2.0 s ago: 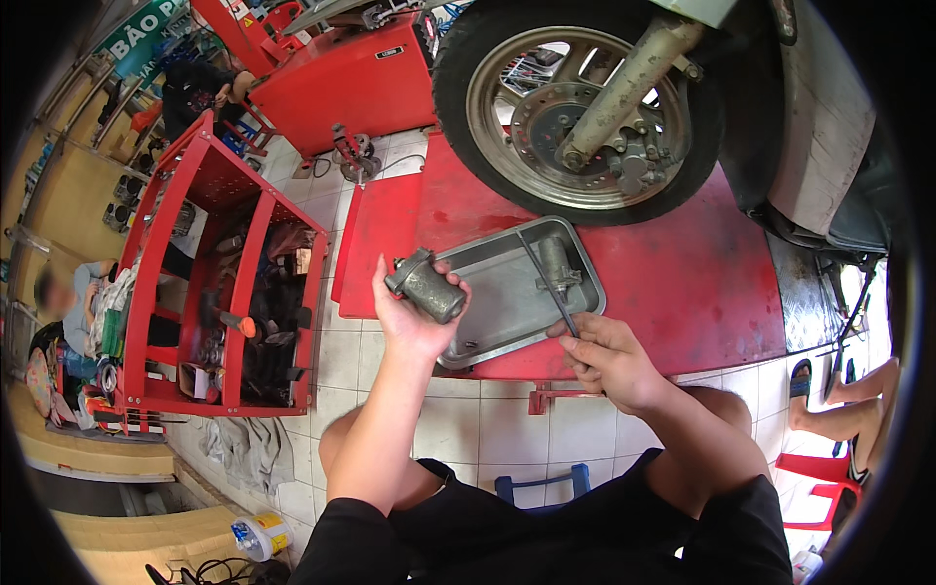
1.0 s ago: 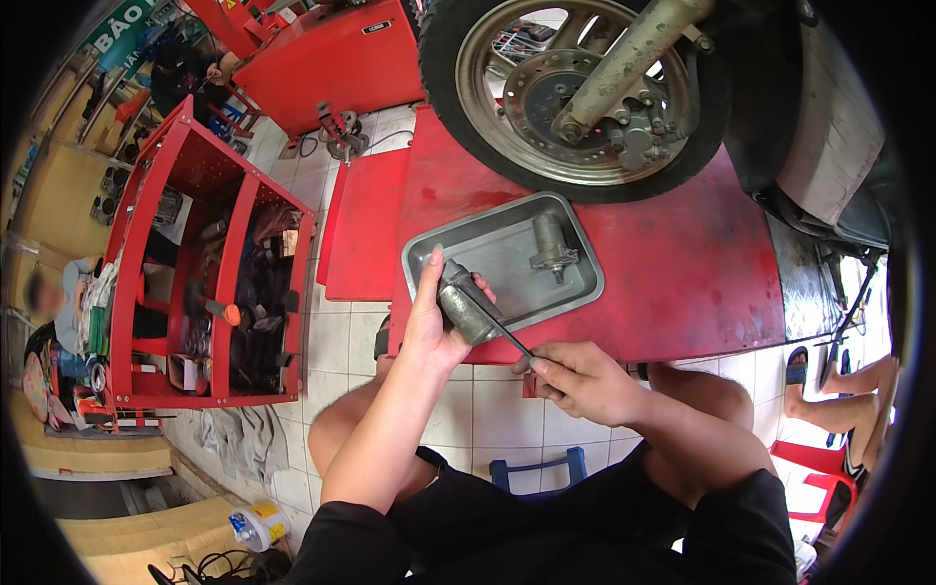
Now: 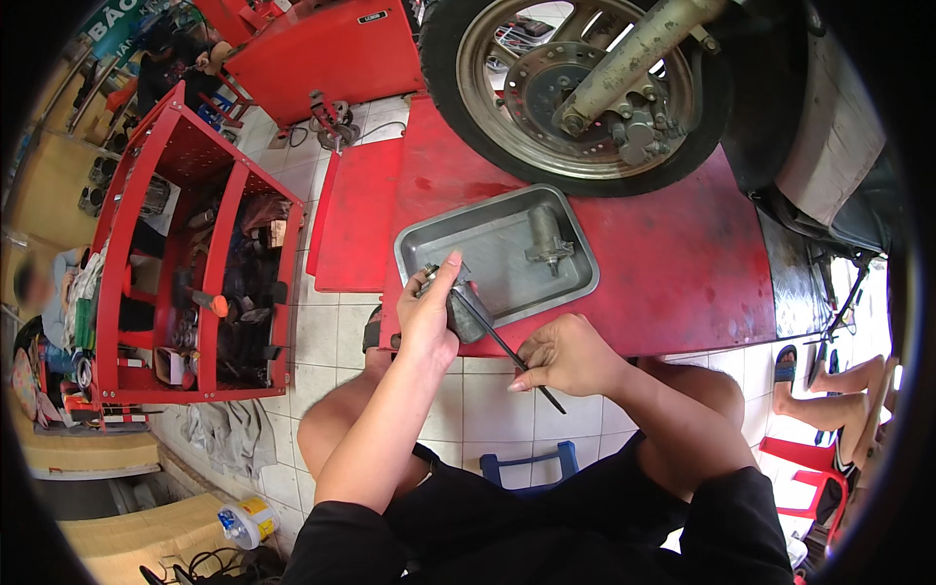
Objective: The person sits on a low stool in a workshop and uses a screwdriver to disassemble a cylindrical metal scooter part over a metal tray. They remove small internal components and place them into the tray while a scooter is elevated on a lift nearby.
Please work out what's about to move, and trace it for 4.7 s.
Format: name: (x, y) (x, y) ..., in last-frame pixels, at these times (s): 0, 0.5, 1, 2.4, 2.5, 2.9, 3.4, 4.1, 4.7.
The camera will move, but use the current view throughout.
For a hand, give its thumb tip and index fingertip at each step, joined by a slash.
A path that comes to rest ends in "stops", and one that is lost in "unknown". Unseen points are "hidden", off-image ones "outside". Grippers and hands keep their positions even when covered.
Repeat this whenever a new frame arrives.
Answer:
cylindrical metal starter motor: (461, 309) (458, 305) (461, 306) (467, 312) (463, 310) (450, 306) (442, 312) (444, 311) (448, 306)
long black screwdriver shaft: (507, 350) (509, 350) (513, 351) (514, 365) (509, 364) (501, 350) (494, 357) (491, 364) (498, 356)
left hand: (454, 254)/(443, 267) (442, 251)/(443, 271) (449, 253)/(443, 269) (460, 255)/(458, 273) (453, 255)/(454, 271) (434, 251)/(439, 268) stops
right hand: (523, 379)/(527, 362) (516, 383)/(517, 371) (519, 381)/(520, 368) (508, 381)/(496, 375) (512, 381)/(491, 374) (498, 373)/(491, 364) (489, 383)/(486, 362) (490, 389)/(482, 377) (489, 372)/(493, 374)

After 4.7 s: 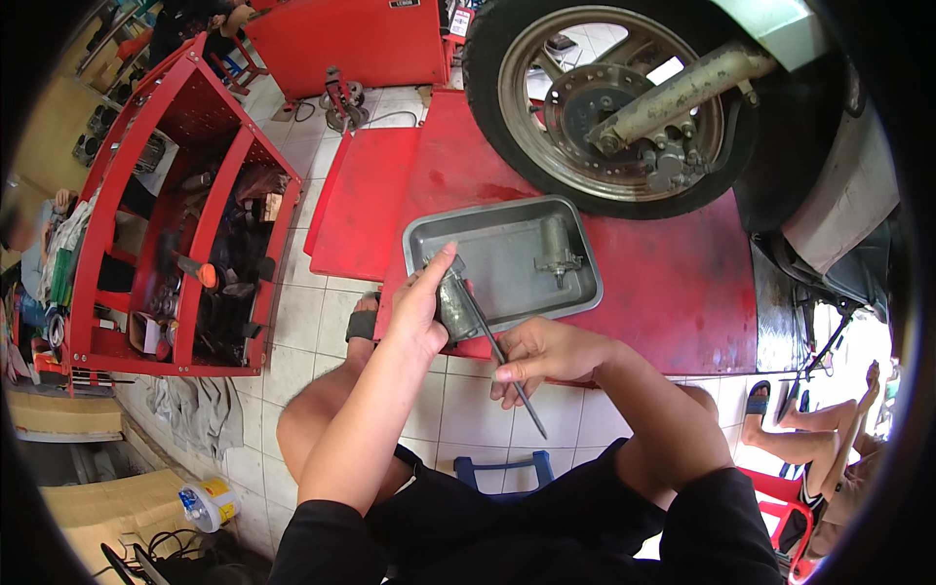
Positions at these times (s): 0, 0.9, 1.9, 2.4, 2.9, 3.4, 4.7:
long black screwdriver shaft: (505, 360) (517, 351) (506, 367) (498, 361) (500, 367) (491, 374) (507, 375)
left hand: (450, 246)/(448, 265) (463, 241)/(464, 260) (481, 261)/(463, 277) (469, 262)/(452, 275) (468, 258)/(452, 271) (466, 253)/(453, 270) (473, 259)/(467, 278)
right hand: (496, 375)/(496, 378) (523, 387)/(508, 369) (506, 383)/(494, 365) (489, 378)/(484, 372) (488, 392)/(499, 387) (491, 391)/(480, 377) (504, 386)/(486, 373)

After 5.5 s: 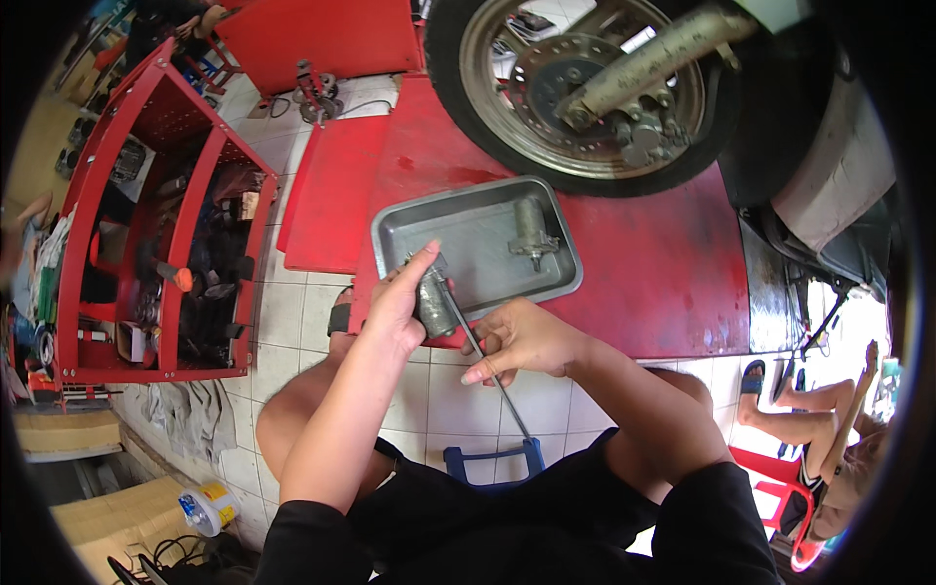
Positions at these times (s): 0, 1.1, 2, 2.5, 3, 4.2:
cylindrical metal starter motor: (433, 300) (430, 306) (388, 277) (383, 267) stops
long black screwdriver shaft: (487, 361) (488, 293) (478, 299) (499, 297) (501, 286) (499, 302)
left hand: (435, 243)/(432, 259) (438, 257)/(414, 261) (367, 220)/(370, 232) (356, 208)/(362, 221) (340, 207)/(353, 223) (346, 205)/(357, 223)
right hand: (469, 376)/(466, 357) (449, 294)/(454, 291) (442, 310)/(453, 305) (479, 294)/(476, 280) (493, 296)/(494, 288) (516, 322)/(505, 308)

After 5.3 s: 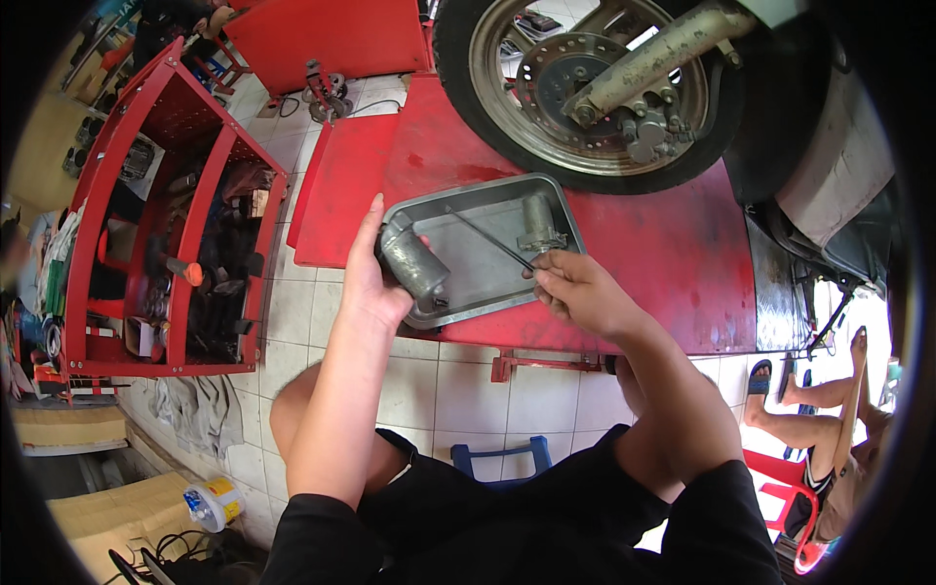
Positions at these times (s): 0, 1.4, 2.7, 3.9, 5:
cylindrical metal starter motor: (411, 259) (469, 295) (476, 287) (433, 282) (436, 246)
long black screwdriver shaft: (531, 268) (533, 305) (535, 323) (533, 293) (536, 298)
left hand: (373, 197)/(399, 219) (384, 251)/(479, 227) (413, 251)/(470, 260) (410, 230)/(420, 247) (461, 219)/(434, 231)
right hand: (538, 277)/(530, 281) (508, 320)/(499, 321) (483, 337)/(523, 300) (552, 305)/(558, 298) (545, 311)/(547, 303)

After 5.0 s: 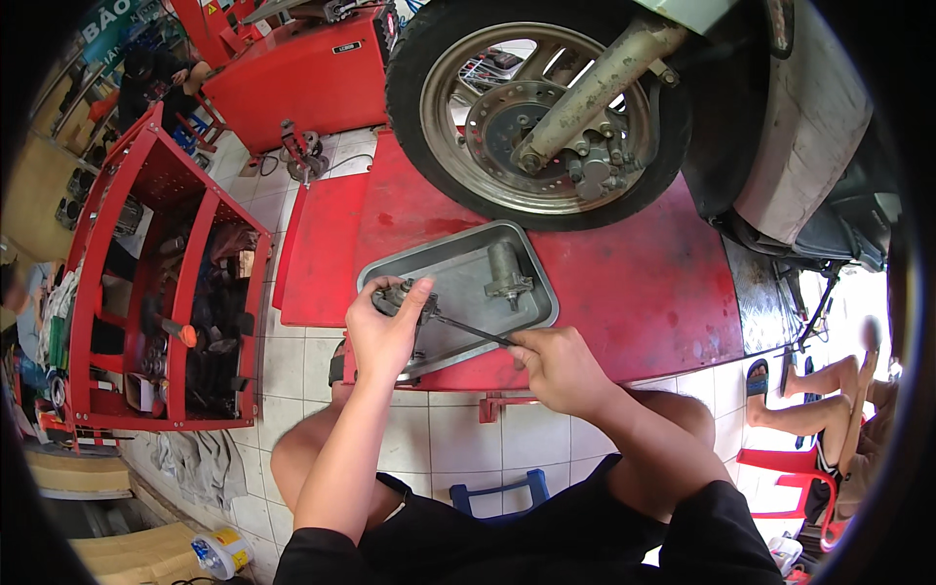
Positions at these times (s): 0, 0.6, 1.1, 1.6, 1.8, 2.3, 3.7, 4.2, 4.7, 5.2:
cylindrical metal starter motor: (405, 303) (408, 299) (409, 298) (398, 295) (410, 296) (410, 301) (366, 314) (368, 314) (357, 304) (361, 313)
long black screwdriver shaft: (505, 342) (506, 339) (506, 336) (503, 328) (510, 329) (507, 333) (534, 357) (527, 363) (457, 351) (487, 301)
left hand: (424, 277)/(403, 288) (431, 277)/(405, 288) (433, 278)/(402, 288) (423, 271)/(398, 284) (434, 279)/(405, 290) (434, 278)/(404, 291) (320, 255)/(358, 281) (322, 254)/(360, 281) (305, 248)/(349, 272) (307, 253)/(362, 275)
right hand: (514, 354)/(516, 346) (505, 350)/(513, 343) (500, 347)/(507, 335) (496, 335)/(501, 326) (505, 335)/(510, 323) (498, 338)/(508, 326) (523, 364)/(524, 356) (517, 364)/(519, 360) (440, 356)/(440, 350) (478, 311)/(476, 298)

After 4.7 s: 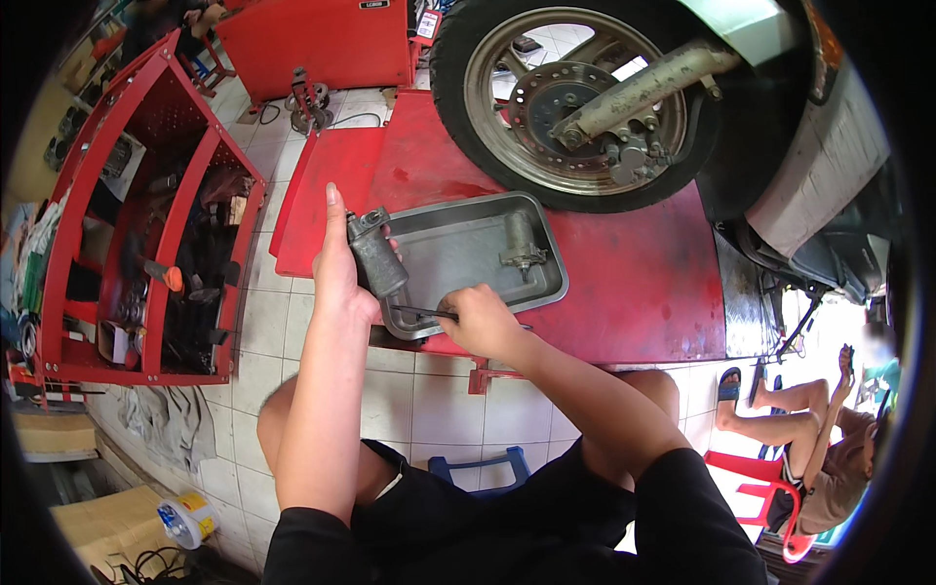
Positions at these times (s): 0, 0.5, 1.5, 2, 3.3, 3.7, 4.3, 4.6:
cylindrical metal starter motor: (376, 254) (379, 264) (461, 293) (458, 282) (402, 291) (397, 297) (407, 313) (439, 339)
long black screwdriver shaft: (462, 317) (505, 268) (549, 311) (547, 327) (518, 289) (505, 298) (515, 284) (507, 295)
left hand: (330, 188)/(371, 220) (332, 193)/(385, 225) (458, 234)/(460, 261) (491, 274)/(460, 264) (401, 244)/(393, 257) (396, 257)/(385, 265) (373, 249)/(408, 279) (406, 260)/(460, 296)
right hand: (446, 320)/(445, 315) (496, 277)/(493, 264) (553, 322)/(547, 304) (550, 338)/(553, 331) (505, 298)/(501, 289) (500, 309)/(491, 302) (485, 298)/(487, 282) (458, 324)/(470, 295)

